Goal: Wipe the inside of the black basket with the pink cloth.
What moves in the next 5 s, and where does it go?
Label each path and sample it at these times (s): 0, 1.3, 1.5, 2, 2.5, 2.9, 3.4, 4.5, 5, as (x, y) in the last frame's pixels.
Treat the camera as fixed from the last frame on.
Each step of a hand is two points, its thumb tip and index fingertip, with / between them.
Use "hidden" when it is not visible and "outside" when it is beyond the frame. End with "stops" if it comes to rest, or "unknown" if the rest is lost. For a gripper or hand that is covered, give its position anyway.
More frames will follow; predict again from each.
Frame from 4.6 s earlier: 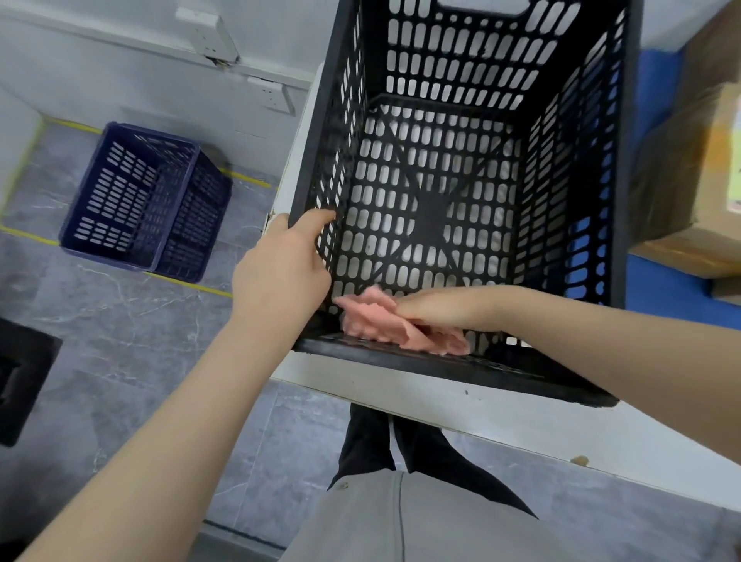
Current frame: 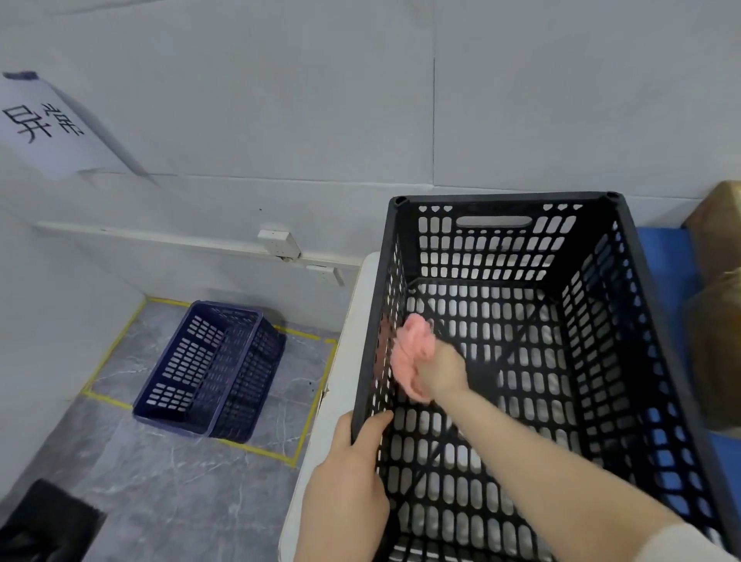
pink cloth: (412, 355) (408, 453) (395, 398) (408, 523) (414, 512) (392, 218) (414, 303) (407, 382) (405, 427)
left hand: (358, 470)/(388, 401) (381, 452)/(356, 373) (378, 426)/(372, 377) (382, 425)/(359, 372) (392, 438)/(360, 374) (393, 451)/(357, 374) (391, 449)/(352, 372) stops
right hand: (422, 356)/(419, 358) (398, 452)/(396, 429) (387, 406)/(381, 396) (396, 515)/(402, 516) (391, 511)/(386, 511) (398, 215)/(392, 218) (412, 306)/(415, 314) (406, 390)/(401, 390) (395, 430)/(386, 393)

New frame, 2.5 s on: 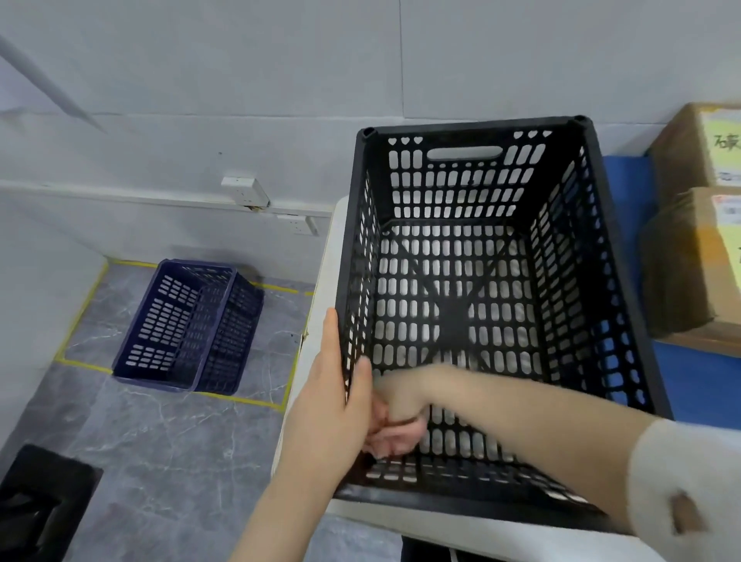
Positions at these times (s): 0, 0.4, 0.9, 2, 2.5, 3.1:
pink cloth: (393, 430) (360, 151) (387, 242) (383, 319) (382, 359) (378, 374)
left hand: (368, 362)/(334, 305) (369, 374)/(331, 305) (368, 374)/(326, 303) (362, 376)/(328, 298) (367, 374)/(327, 299) (364, 382)/(329, 299)
right hand: (371, 431)/(367, 432) (366, 147)/(360, 150) (386, 246)/(389, 254) (383, 327)/(378, 327) (372, 362)/(364, 330) (373, 391)/(364, 347)

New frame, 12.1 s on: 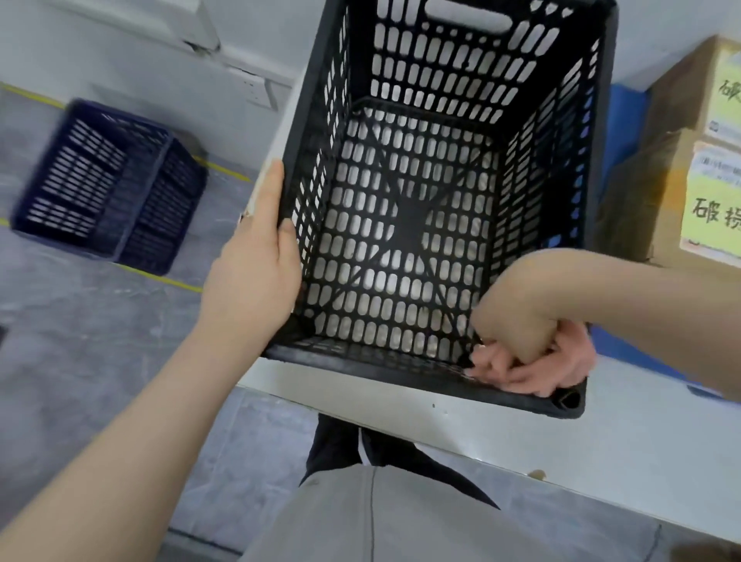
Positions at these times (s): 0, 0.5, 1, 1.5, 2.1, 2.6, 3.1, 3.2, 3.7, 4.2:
pink cloth: hidden (315, 324) (311, 321) (331, 329) (376, 91) (350, 150) (338, 240) (360, 170) (365, 175) (344, 307)
left hand: (285, 221)/(275, 157) (284, 216)/(281, 156) (285, 218)/(280, 151) (285, 215)/(281, 149) (294, 217)/(286, 141) unknown

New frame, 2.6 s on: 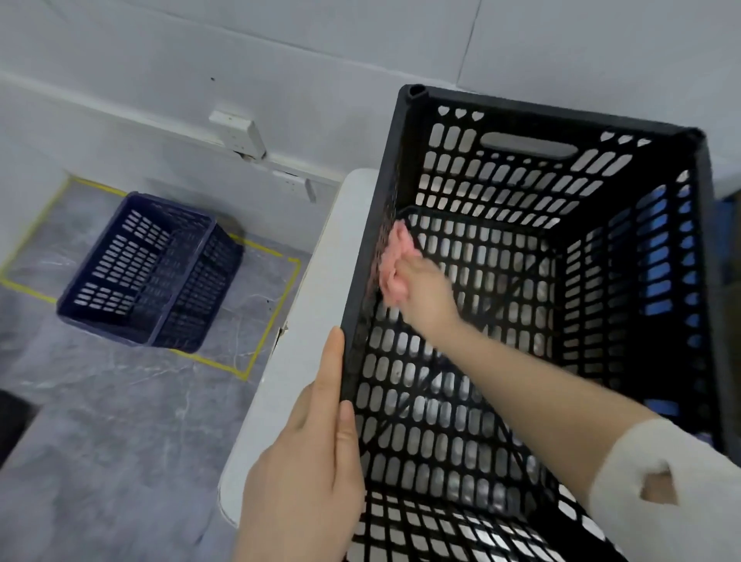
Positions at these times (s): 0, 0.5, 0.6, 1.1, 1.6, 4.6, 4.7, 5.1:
pink cloth: (396, 263) (387, 370) (409, 289) (413, 289) (393, 449) hidden (511, 499) (459, 263)
right hand: (401, 279)/(392, 264) (397, 392)/(379, 384) (411, 287)/(386, 271) (434, 303)/(422, 292) (442, 457)/(408, 452) unknown

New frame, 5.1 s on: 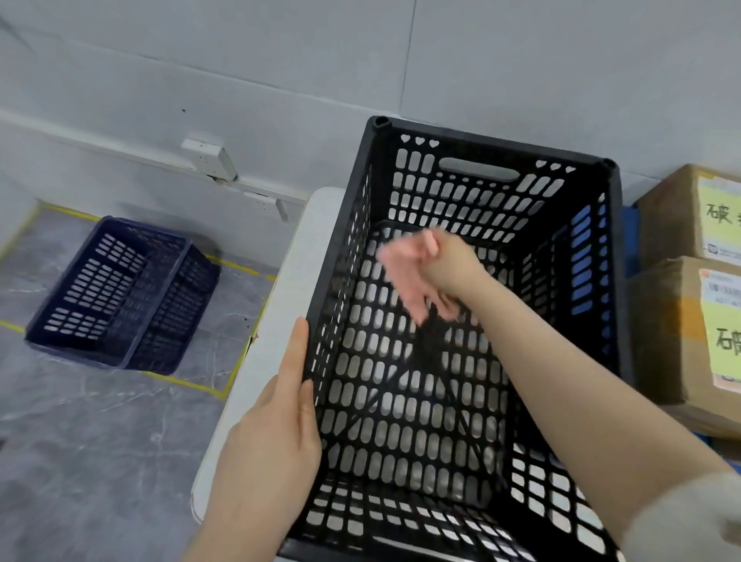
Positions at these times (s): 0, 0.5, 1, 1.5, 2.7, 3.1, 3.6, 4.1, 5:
pink cloth: (410, 269) (373, 309) (376, 298) (373, 401) (455, 450) (486, 242) (475, 386) (382, 454) (446, 417)
left hand: (315, 388)/(310, 319) (316, 389)/(309, 319) (312, 391)/(310, 317) (316, 388)/(315, 317) (318, 384)/(322, 313) (320, 381)/(327, 312) (316, 381)/(318, 312) (316, 381)/(318, 310) (312, 370)/(301, 301)
right hand: (422, 264)/(415, 256) (354, 332)/(348, 324) (379, 317)/(365, 319) (408, 453)/(368, 434) (462, 423)/(468, 428) (482, 249)/(485, 239) (456, 405)/(458, 401) (356, 456)/(354, 457) (452, 430)/(441, 399)

